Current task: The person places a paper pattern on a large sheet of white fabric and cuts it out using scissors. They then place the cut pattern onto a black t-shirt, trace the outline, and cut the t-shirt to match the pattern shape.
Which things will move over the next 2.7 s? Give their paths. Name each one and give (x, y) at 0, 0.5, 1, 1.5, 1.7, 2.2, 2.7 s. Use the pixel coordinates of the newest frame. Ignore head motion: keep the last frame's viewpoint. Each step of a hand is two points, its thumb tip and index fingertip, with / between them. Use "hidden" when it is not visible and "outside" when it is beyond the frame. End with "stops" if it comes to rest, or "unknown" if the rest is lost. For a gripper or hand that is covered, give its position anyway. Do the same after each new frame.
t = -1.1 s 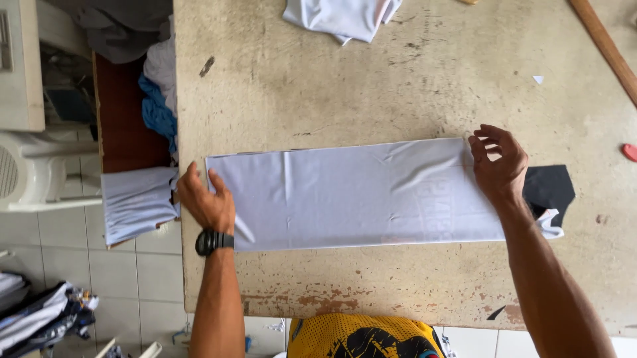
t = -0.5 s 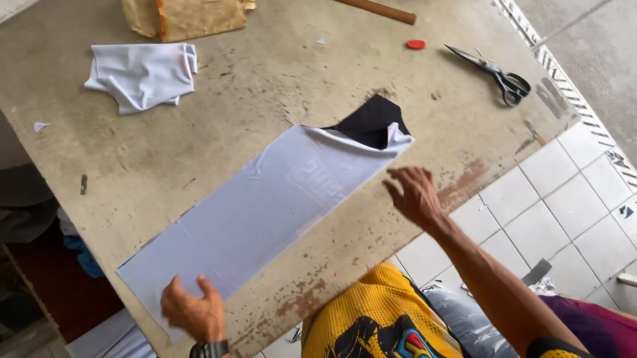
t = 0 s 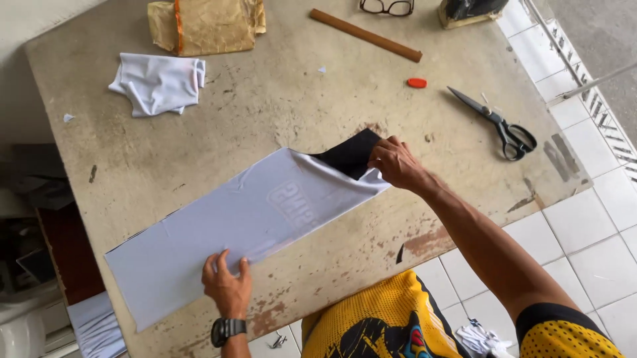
long folded white fabric panel: (246, 224) (255, 217) (255, 213) (261, 211) (257, 212) (254, 218) (256, 217)
left hand: (242, 257)/(228, 250) (259, 233)/(249, 228) (280, 218)/(272, 210) (284, 227)/(267, 219) (265, 244)/(249, 241) (173, 306)/(151, 311) (153, 311)/(149, 313)
right hand: (373, 157)/(373, 160) (387, 173)/(396, 178) (387, 162)/(393, 165) (382, 134)/(391, 133) (377, 157)/(376, 152) (383, 183)/(388, 177) (387, 168)/(396, 167)

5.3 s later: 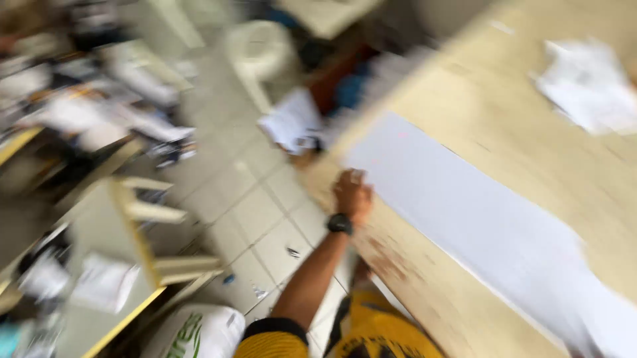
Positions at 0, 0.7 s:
left hand: (375, 190)/(370, 175) outside/(533, 333)

